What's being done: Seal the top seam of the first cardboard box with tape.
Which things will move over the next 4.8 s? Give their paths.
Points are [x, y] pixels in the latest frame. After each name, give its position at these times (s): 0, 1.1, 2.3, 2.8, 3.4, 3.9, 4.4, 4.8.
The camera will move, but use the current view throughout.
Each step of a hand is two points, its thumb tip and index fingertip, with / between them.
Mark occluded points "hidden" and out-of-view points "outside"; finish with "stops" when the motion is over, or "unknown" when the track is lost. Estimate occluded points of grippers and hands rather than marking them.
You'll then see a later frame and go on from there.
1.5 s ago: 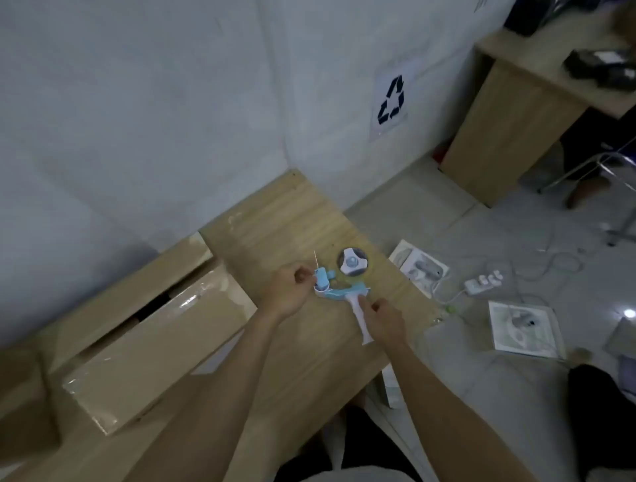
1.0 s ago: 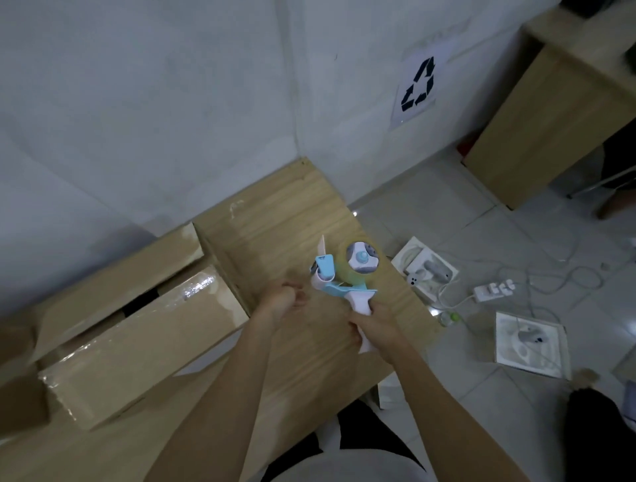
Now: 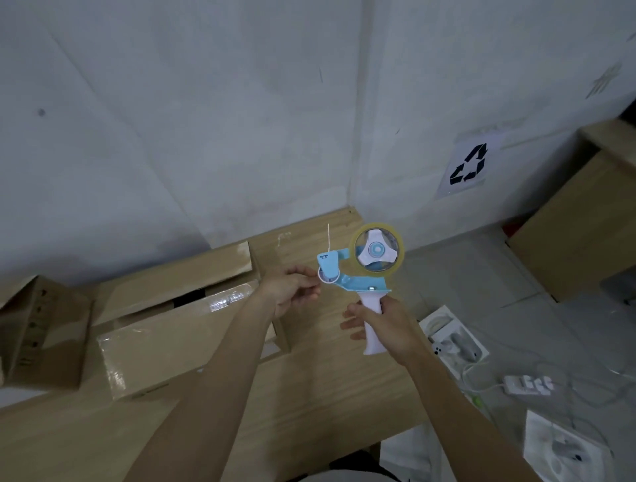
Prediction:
blue and white tape dispenser: [366, 275] [129, 265] [174, 288] [158, 289] [170, 291] [169, 292] [161, 297] [133, 301]
left hand: [319, 284]/[315, 277] [98, 309]/[103, 301] [74, 334]/[76, 325] [95, 343]/[96, 334] [97, 341]/[96, 332] [108, 342]/[105, 333] [108, 339]/[120, 330] [118, 338]/[121, 333]
right hand: [350, 307]/[351, 308] [147, 282]/[140, 288] [174, 304]/[178, 290] [172, 312]/[168, 297] [178, 309]/[179, 294] [179, 308]/[181, 292] [170, 309]/[171, 297] [133, 310]/[161, 301]

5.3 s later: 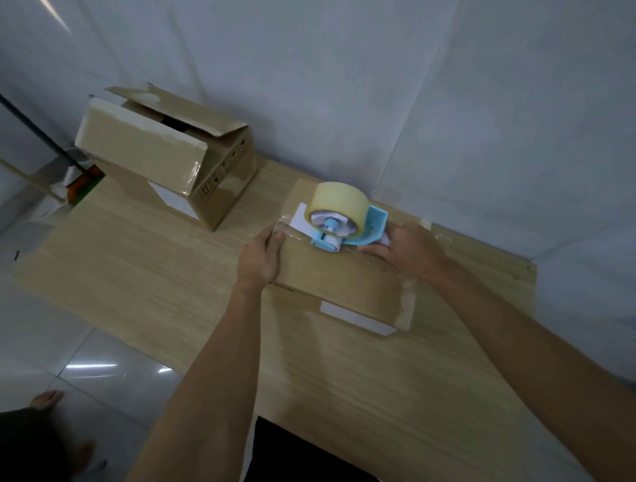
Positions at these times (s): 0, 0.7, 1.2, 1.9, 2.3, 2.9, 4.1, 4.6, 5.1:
blue and white tape dispenser: [340, 224] [390, 243] [460, 277] [466, 304] [460, 303] [467, 307] [429, 319] [441, 309] [511, 270]
brown cardboard box with white label: [346, 264] [345, 259] [343, 255] [342, 244] [343, 242] [343, 242] [342, 243] [341, 241] [334, 264]
left hand: [280, 231]/[280, 227] [326, 240]/[311, 214] [328, 241]/[310, 217] [379, 247]/[364, 215] [386, 249]/[367, 215] [387, 250]/[367, 215] [387, 250]/[367, 216] [386, 249]/[366, 216] [395, 248]/[378, 216]
right hand: [358, 246]/[369, 229] [412, 268]/[419, 250] [473, 305]/[477, 291] [475, 330]/[478, 321] [471, 332]/[472, 320] [479, 339]/[482, 325] [446, 333]/[456, 320] [457, 335]/[471, 320] [494, 294]/[497, 320]

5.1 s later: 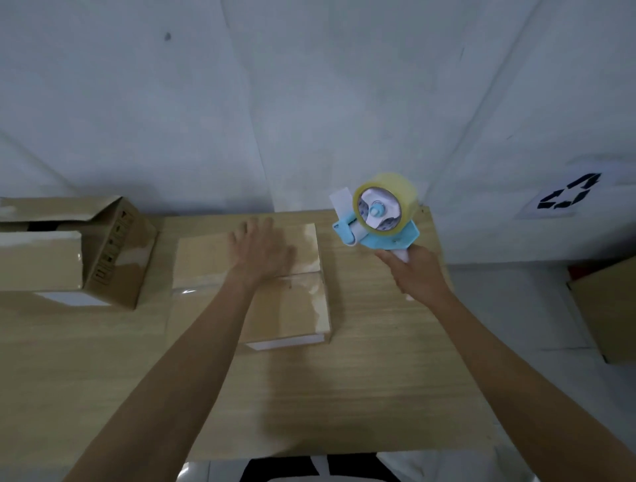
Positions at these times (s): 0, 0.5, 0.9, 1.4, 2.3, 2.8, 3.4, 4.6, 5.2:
blue and white tape dispenser: [380, 224] [356, 227] [346, 238] [343, 235] [347, 277] [344, 274] [330, 268] [346, 318] [344, 375]
brown cardboard box with white label: [250, 286] [248, 289] [248, 289] [248, 289] [248, 289] [248, 289] [243, 281] [238, 296] [236, 296]
left hand: [293, 248]/[270, 227] [303, 222]/[313, 230] [290, 244]/[290, 231] [297, 238]/[302, 231] [307, 214]/[312, 212] [313, 219]/[309, 225] [310, 221]/[306, 211] [304, 284]/[311, 261] [313, 295]/[311, 260]
right hand: [378, 249]/[387, 268] [348, 251]/[354, 286] [332, 260]/[337, 292] [332, 259]/[335, 292] [336, 306]/[348, 324] [326, 303]/[340, 317] [315, 298]/[338, 321] [330, 355]/[352, 369] [329, 418]/[350, 434]

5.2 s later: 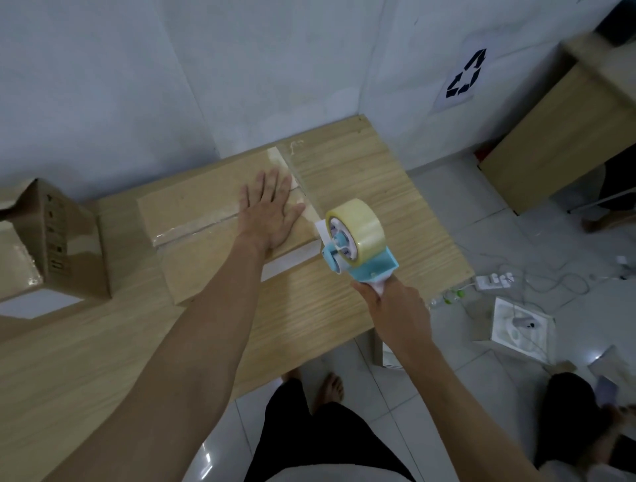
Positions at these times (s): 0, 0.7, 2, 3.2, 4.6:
blue and white tape dispenser: [356, 246] [340, 286] [340, 133] [286, 119] [288, 180]
brown cardboard box with white label: [229, 224] [229, 223] [239, 228] [212, 196] [202, 215]
left hand: [300, 202]/[284, 175] [309, 208]/[286, 176] [295, 174]/[264, 154] [271, 192]/[236, 186] [287, 276]/[237, 240]
right hand: [358, 281]/[377, 291] [349, 308]/[366, 314] [331, 157]/[331, 198] [283, 142]/[283, 151] [273, 217]/[282, 215]

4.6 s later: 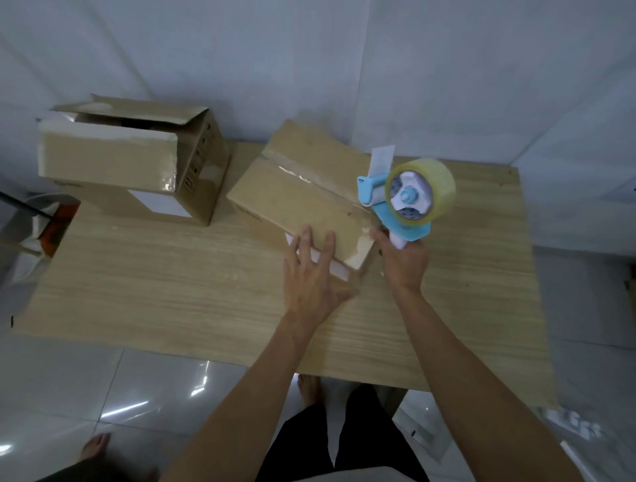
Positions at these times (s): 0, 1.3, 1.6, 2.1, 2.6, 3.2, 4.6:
blue and white tape dispenser: [405, 206] [336, 160] [324, 155] [311, 155] [316, 155] [329, 174] [332, 216]
brown cardboard box with white label: [310, 197] [390, 223] [384, 224] stops
left hand: [355, 293]/[329, 236] [278, 190]/[279, 177] [283, 170]/[291, 172] [270, 159]/[281, 163] [277, 163]/[284, 163] [285, 176]/[291, 171] [289, 178]/[294, 172]
right hand: [372, 232]/[382, 235] [327, 185]/[328, 224] [314, 171]/[311, 200] [298, 171]/[298, 201] [303, 173]/[308, 212] [318, 193]/[313, 219] [317, 248]/[322, 255]

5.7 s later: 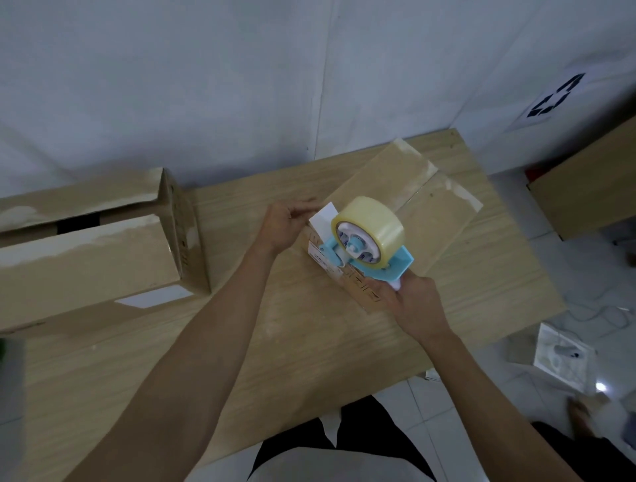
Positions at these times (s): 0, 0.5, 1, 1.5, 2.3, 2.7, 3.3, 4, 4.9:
blue and white tape dispenser: [364, 246] [431, 310] [450, 335] [436, 340] [470, 322] [482, 266] [444, 261] [456, 286] [456, 286]
brown cardboard box with white label: [396, 217] [394, 225] [403, 230] [400, 228] [379, 222] [364, 218] [364, 216] [358, 216] [352, 214]
left hand: [311, 215]/[319, 202] [309, 217]/[321, 206] [367, 238]/[319, 203] [362, 236]/[339, 202] [357, 244]/[320, 217] [348, 253]/[312, 225] [347, 252]/[310, 220] [320, 273]/[324, 248] [301, 280]/[314, 249]
right hand: [374, 278]/[382, 282] [432, 343]/[455, 359] [456, 369]/[462, 367] [442, 369]/[459, 369] [460, 350]/[473, 357] [456, 267]/[446, 289] [424, 265]/[425, 284] [348, 271]/[361, 255] [410, 266]/[397, 237]

